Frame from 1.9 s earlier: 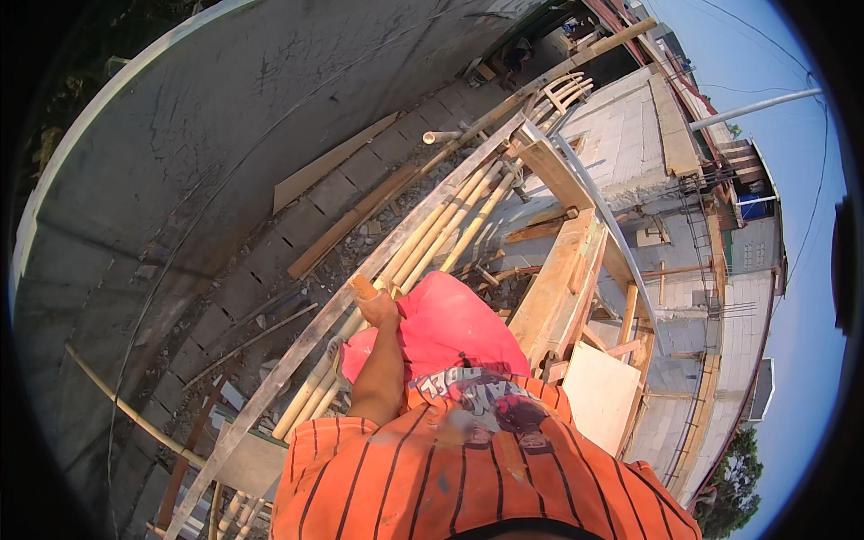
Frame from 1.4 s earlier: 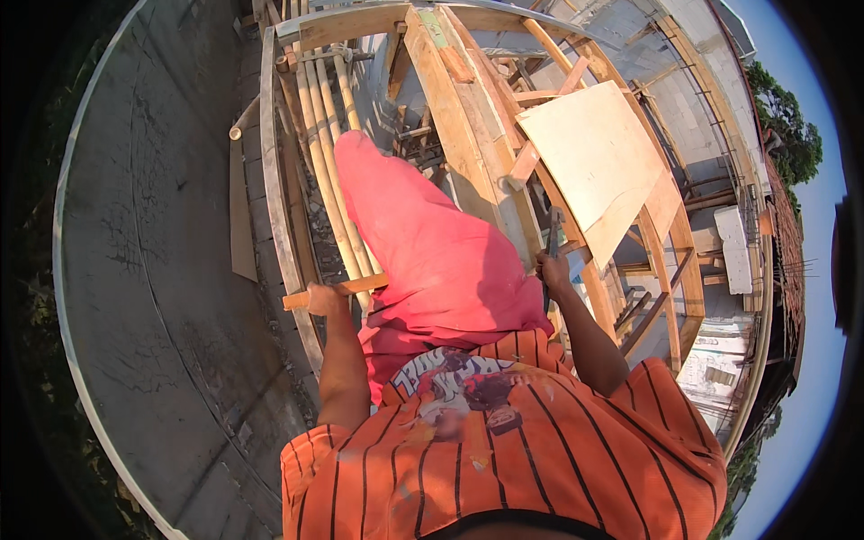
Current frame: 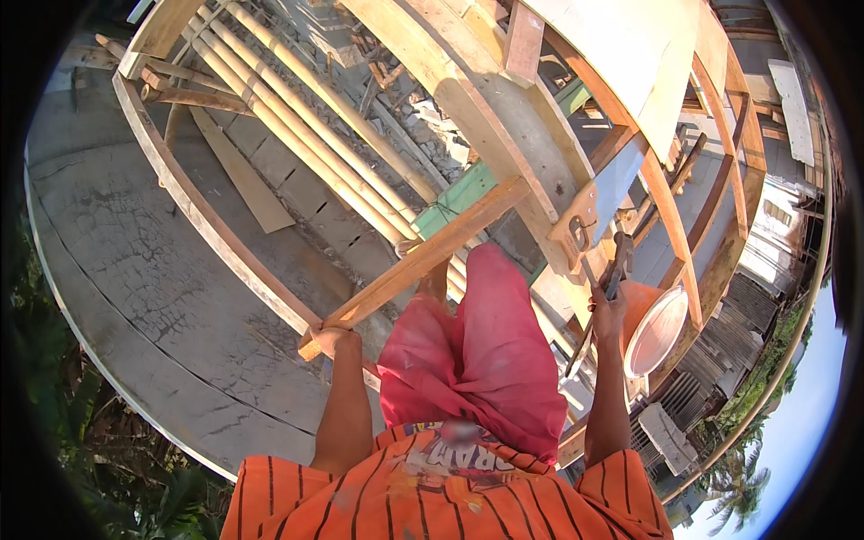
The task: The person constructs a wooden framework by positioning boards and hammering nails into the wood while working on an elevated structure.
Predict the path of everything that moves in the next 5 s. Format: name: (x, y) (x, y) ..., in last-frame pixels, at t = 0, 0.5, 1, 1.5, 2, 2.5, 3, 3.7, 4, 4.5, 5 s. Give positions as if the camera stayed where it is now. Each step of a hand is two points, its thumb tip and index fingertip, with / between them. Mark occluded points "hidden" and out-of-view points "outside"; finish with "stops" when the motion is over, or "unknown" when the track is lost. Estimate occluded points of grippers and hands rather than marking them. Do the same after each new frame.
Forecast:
short orange-brown wooden beam: (412, 267) (391, 254) (402, 253) (407, 267) (409, 269) (396, 256) (423, 241) (443, 244) (453, 225) (471, 204) (456, 161)
claw hammer with black handle: (612, 281) (583, 269) (622, 253) (591, 240) (588, 248) (532, 346) (471, 303) (474, 296) stops
orange plastic bucket: (648, 327) (648, 327) (648, 327) (648, 327) (648, 327) (648, 327) (648, 327) (614, 367) (600, 381) (535, 374) (524, 347)
left hand: (312, 323)/(322, 320) (337, 315)/(351, 323) (488, 204)/(473, 183) (494, 215)/(481, 191) (496, 210)/(489, 194) (489, 202)/(472, 183) (493, 200)/(480, 180) (500, 198)/(497, 171) (499, 192)/(492, 161) (498, 191)/(489, 155) (457, 160)/(475, 129)
right hand: (596, 282)/(597, 285) (580, 261)/(582, 263) (627, 240)/(625, 237) (584, 207)/(578, 195) (578, 221)/(579, 205) (535, 361)/(539, 335) (473, 315)/(473, 297) unknown

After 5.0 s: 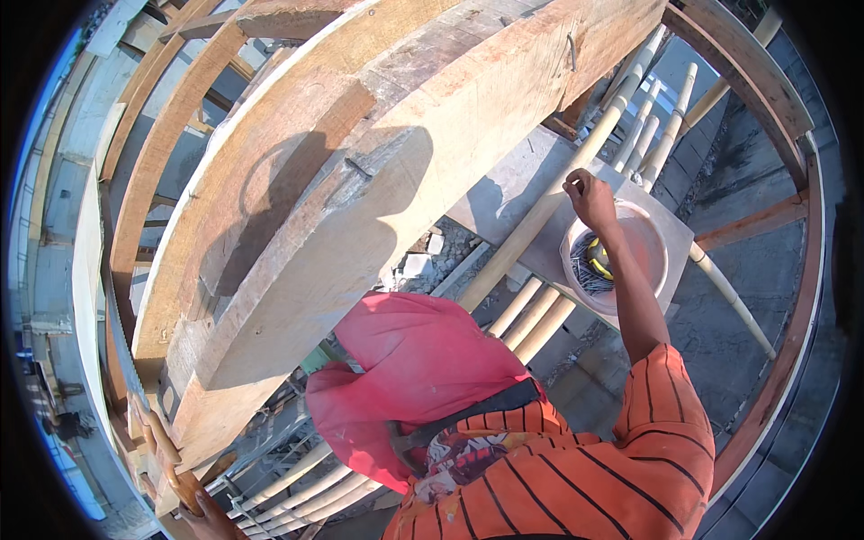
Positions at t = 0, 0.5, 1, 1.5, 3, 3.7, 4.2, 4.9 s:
short orange-brown wooden beam: (200, 510) outside outside outside stops
claw hammer with black handle: (462, 416) (462, 416) (462, 416) (462, 416) (427, 410) (370, 381) (266, 421) (297, 442)
small metal nail: hidden hidden hidden hidden (220, 498) (194, 488) stops
left hand: (212, 494)/(179, 487) (193, 472)/(183, 491) (203, 486)/(189, 501) (189, 443)/(160, 438) (242, 470)/(233, 474) (203, 464)/(197, 466) stops
right hand: (570, 193)/(573, 186) (528, 145)/(525, 140) (514, 147)/(512, 144) (498, 223)/(489, 221) (463, 392)/(446, 387) (408, 402)/(382, 383) (289, 435)/(279, 426) (287, 442)/(274, 440)

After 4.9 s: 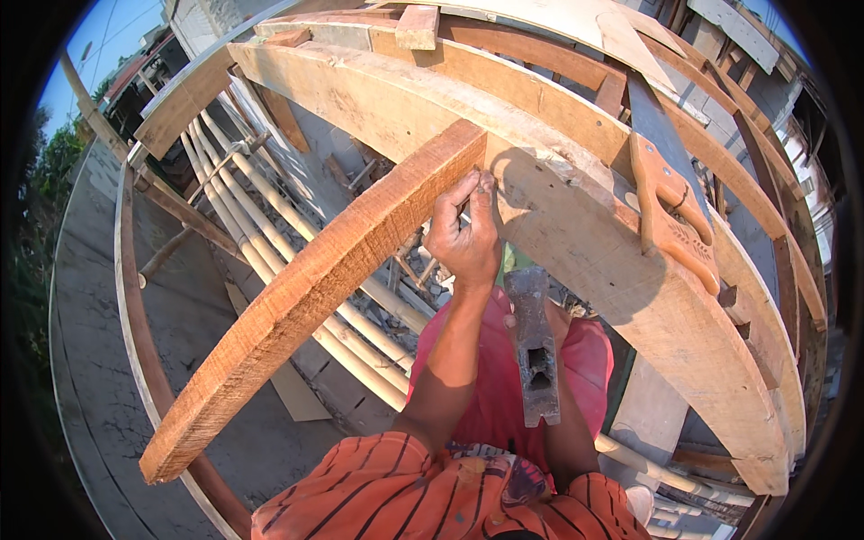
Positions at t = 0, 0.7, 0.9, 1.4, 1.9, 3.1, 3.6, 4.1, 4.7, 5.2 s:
short orange-brown wooden beam: (308, 283) (308, 283) (308, 283) (311, 281) (289, 313) (279, 328) (283, 327) (281, 328) (287, 316) (279, 315)
claw hammer with black handle: (537, 344) (512, 288) (527, 360) (538, 380) (569, 392) (538, 301) (566, 380) (542, 416) (515, 243) (519, 254)
left hand: (481, 184)/(473, 175) (474, 186)/(466, 175) (448, 235)/(418, 210) (362, 248)/(333, 202) (374, 241)/(341, 202) (396, 228)/(369, 195) (388, 230)/(376, 197) (399, 228)/(390, 212) (397, 214)/(383, 198) (383, 229)/(383, 218)
right hand: (506, 316)/(519, 305) (511, 304)/(524, 298) (509, 326)/(522, 317) (507, 330)/(520, 328) (506, 337)/(520, 332) (500, 307)/(514, 311) (498, 320)/(509, 317) (498, 335)/(504, 324) (489, 262)/(496, 259) (487, 270)/(494, 276)

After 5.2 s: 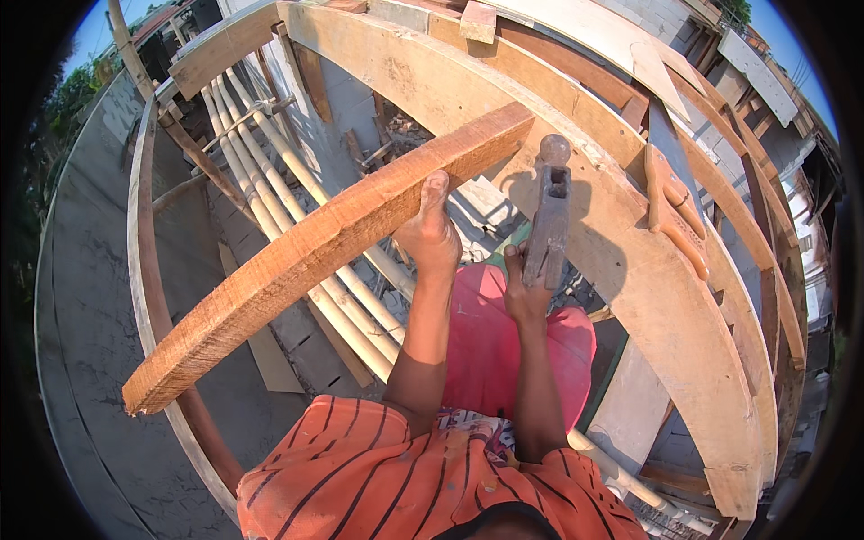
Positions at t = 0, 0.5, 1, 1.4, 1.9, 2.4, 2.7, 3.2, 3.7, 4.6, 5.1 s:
short orange-brown wooden beam: (321, 243) (335, 222) (316, 223) (342, 196) (421, 119) (323, 214) (282, 256) (277, 235) (282, 224) (285, 233) (324, 245)
claw hammer with black handle: (543, 232) (507, 282) (492, 404) (492, 411) (505, 412) (505, 412) (505, 412) (505, 412) (505, 412) (505, 412) (487, 437)
left hand: (435, 184)/(434, 176) (435, 192)/(425, 174) (563, 88)/(517, 94) (550, 104)/(493, 88) (524, 106)/(529, 89) (502, 156)/(479, 117) (487, 166)/(469, 127) (479, 145)/(478, 119) (492, 148)/(494, 122) (461, 142)/(466, 116) (469, 160)/(476, 129)
right hand: (514, 241)/(517, 249) (506, 314)/(516, 306) (494, 424)/(510, 402) (497, 428)/(509, 407) (643, 489)/(640, 484) (623, 470)/(624, 466) (566, 406)/(564, 399) (571, 390)/(570, 383) (584, 402)/(585, 394) (609, 491)/(614, 489) (505, 458)/(516, 433)

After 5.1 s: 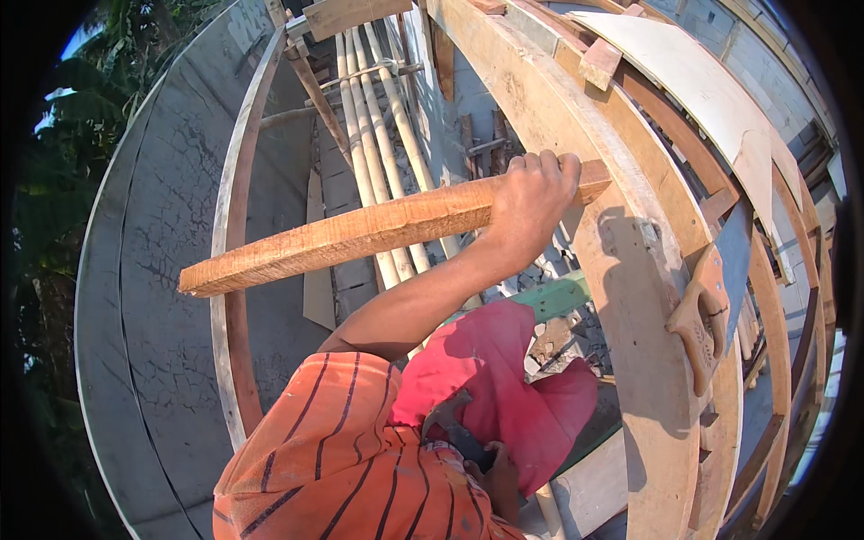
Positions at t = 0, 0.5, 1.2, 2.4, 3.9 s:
short orange-brown wooden beam: (391, 225) (367, 251) (306, 265) (302, 253) (386, 255)
claw hammer with black handle: (466, 439) (586, 510) (330, 144) (121, 219) (570, 27)
left hand: (540, 195)/(553, 171) (534, 231)/(521, 174) (269, 274)/(288, 312) (271, 281)/(276, 306) (325, 313)/(342, 334)
right hand: (470, 463)/(491, 447) outside/(594, 515) (369, 190)/(382, 149) (147, 227)/(160, 217) (611, 168)/(643, 173)

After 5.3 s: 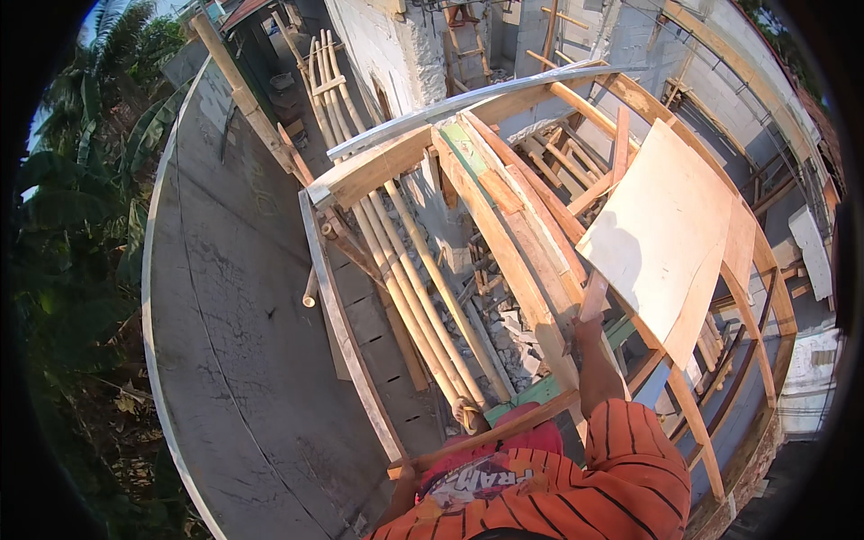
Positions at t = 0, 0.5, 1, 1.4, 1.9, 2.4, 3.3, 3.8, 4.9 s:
short orange-brown wooden beam: (486, 436) (483, 437) (475, 441) (460, 447) (470, 444) stops
long pinkish wooden plank: (607, 216) (596, 203) (564, 224) (538, 243) (523, 254) (489, 318) (461, 329) (448, 322) (456, 329)
left hand: (407, 450)/(416, 451) (416, 454)/(425, 452) (416, 459)/(426, 457) (406, 463)/(415, 460) (410, 457)/(419, 453) (386, 456)/(397, 459) (393, 418)/(382, 404) (364, 389)/(359, 370) (414, 379)/(414, 379)
right hand: (573, 318)/(602, 315) (557, 294)/(561, 292) (495, 314)/(511, 321) (453, 343)/(482, 336) (460, 322)/(467, 323) (427, 431)/(426, 427) (490, 378)/(491, 371) (509, 325)/(511, 323) (509, 289)/(518, 295)

